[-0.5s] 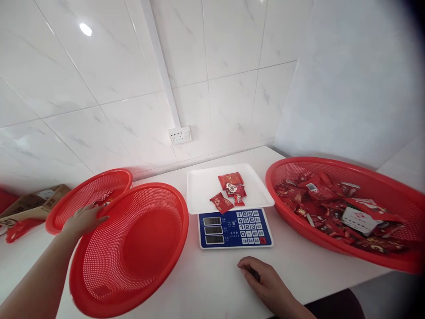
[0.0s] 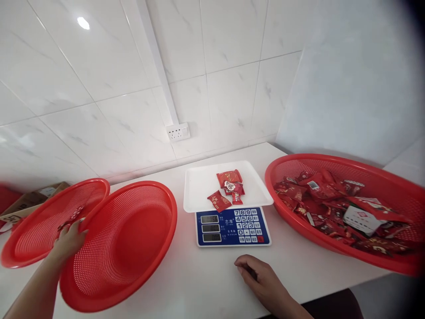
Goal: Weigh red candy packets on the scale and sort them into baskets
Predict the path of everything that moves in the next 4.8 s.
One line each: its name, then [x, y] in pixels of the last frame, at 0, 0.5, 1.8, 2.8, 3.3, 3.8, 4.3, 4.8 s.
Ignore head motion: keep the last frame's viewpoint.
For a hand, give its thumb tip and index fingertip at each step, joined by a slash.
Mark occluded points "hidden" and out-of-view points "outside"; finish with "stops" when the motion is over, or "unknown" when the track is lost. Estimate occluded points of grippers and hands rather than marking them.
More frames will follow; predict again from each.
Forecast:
red plastic basket: [120, 245] [126, 220] stops
pair of red patterned candy packets: [222, 198] [222, 198] [217, 194] [145, 218] stops
handful of red candy packets: [232, 183] [232, 183] [232, 183] [235, 183] [231, 181] [186, 197] [139, 215] [139, 215]
left hand: [87, 225]/[84, 216] [146, 202]/[144, 191] [230, 186]/[224, 185] [242, 198]/[237, 174] [234, 187]/[240, 179] unknown
right hand: [239, 265]/[235, 270] [238, 266]/[235, 270] [240, 266]/[236, 270] [240, 267]/[236, 271] [240, 268]/[237, 272] [241, 269]/[236, 271] [317, 216]/[306, 208] [297, 210]/[289, 197]

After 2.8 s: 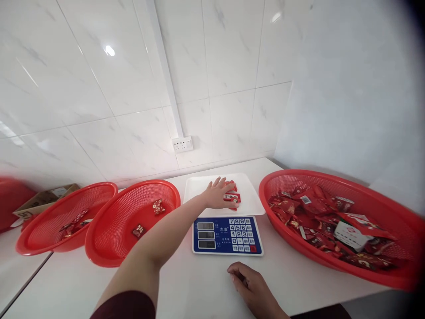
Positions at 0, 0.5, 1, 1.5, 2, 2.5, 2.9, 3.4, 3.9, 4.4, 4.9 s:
handful of red candy packets: [230, 193] [228, 191] [186, 204] [142, 217] stops
pair of small red candy packets: hidden hidden hidden hidden hidden [298, 194] [242, 185] [217, 194] stops
left hand: [236, 207]/[233, 185] [230, 197]/[236, 190] unknown
right hand: [232, 274]/[228, 278] [232, 275]/[229, 279] [232, 275]/[228, 278] [301, 225]/[293, 219] [289, 223]/[283, 210] [293, 200]/[288, 191] [236, 187]/[238, 178] [224, 196]/[220, 183] unknown

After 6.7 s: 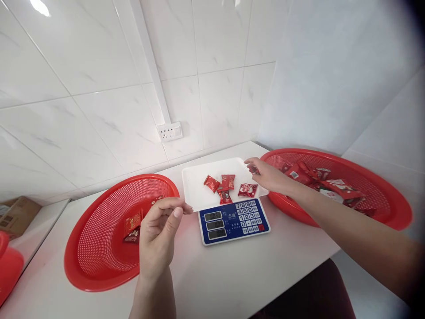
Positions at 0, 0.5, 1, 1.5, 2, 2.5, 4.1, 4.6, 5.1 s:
bunch of small red candies: hidden hidden hidden hidden hidden hidden hidden [306, 179] [318, 179]
left hand: [179, 208]/[182, 202] [177, 213]/[181, 206] [176, 210]/[179, 204] [174, 208]/[177, 202] [177, 208]/[180, 202] [174, 209]/[176, 202] [172, 207]/[173, 202] [171, 206]/[171, 202] [176, 206]/[176, 201]
right hand: [252, 175]/[243, 162] [236, 181]/[230, 166] [254, 198]/[242, 188] [262, 193]/[257, 182] [264, 196]/[257, 185] [259, 197]/[250, 187] [300, 199]/[284, 194] [300, 184]/[300, 184] [312, 171]/[312, 174]

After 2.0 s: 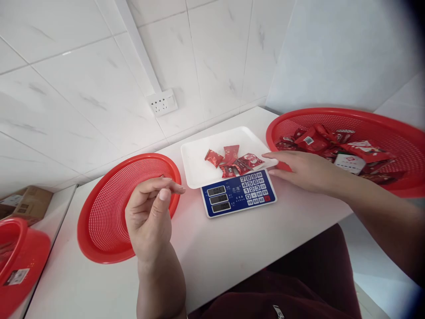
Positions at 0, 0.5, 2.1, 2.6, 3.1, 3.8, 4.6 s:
red plastic basket: [15, 261] [15, 261] [15, 261] [15, 261] [15, 261] [15, 261] outside
bunch of small red candies: hidden hidden hidden [322, 143] [340, 141] [258, 247] [263, 239]
left hand: [167, 191]/[169, 183] [163, 192]/[164, 184] [164, 189]/[164, 182] [163, 188]/[163, 183] [168, 188]/[168, 181] [171, 195]/[171, 187] [106, 207]/[78, 200]
right hand: [271, 167]/[264, 155] [266, 168]/[255, 158] [313, 166]/[294, 162] [314, 150]/[314, 149] [333, 132]/[332, 136] [242, 246]/[253, 250] [249, 226]/[256, 237]

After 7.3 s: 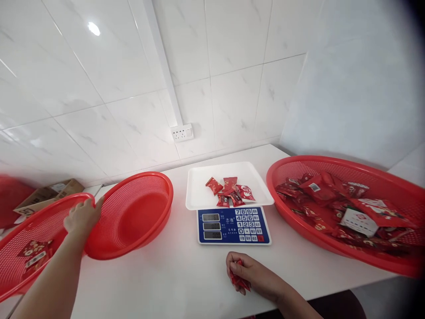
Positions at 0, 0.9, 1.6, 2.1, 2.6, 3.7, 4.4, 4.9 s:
red plastic basket: [39, 246] [30, 252] stops
handful of red candy packets: [36, 259] [26, 265] [26, 265] [26, 265] [26, 265] [26, 265] hidden hidden
handful of red and white candy packets: [236, 195] [236, 195] [239, 194] [241, 189] [220, 170] [136, 214] stops
bunch of small red candies: [239, 276] [237, 280] [237, 278] [236, 277] [237, 277] [228, 188] stops
left hand: [107, 196]/[97, 200] [174, 183]/[179, 176] [231, 192]/[239, 180] [256, 196]/[246, 184] [225, 173]/[219, 169] [230, 259]/[236, 256] [235, 262]/[240, 262] [235, 259]/[238, 260]
right hand: [228, 260]/[232, 273] [225, 273]/[232, 278] [226, 270]/[232, 277] [226, 270]/[232, 276] [226, 268]/[231, 276] [232, 181]/[232, 169] [326, 227]/[307, 214] [315, 190]/[315, 173]

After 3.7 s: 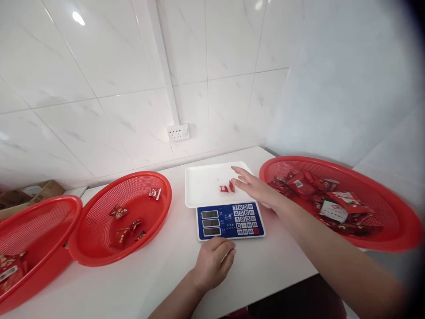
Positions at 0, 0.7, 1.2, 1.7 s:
large red and gold candy packet: hidden hidden [308, 178] [281, 166]
right hand: [233, 178]/[232, 167] [312, 217]/[296, 207] [301, 186]/[300, 171] [289, 163]/[284, 154]

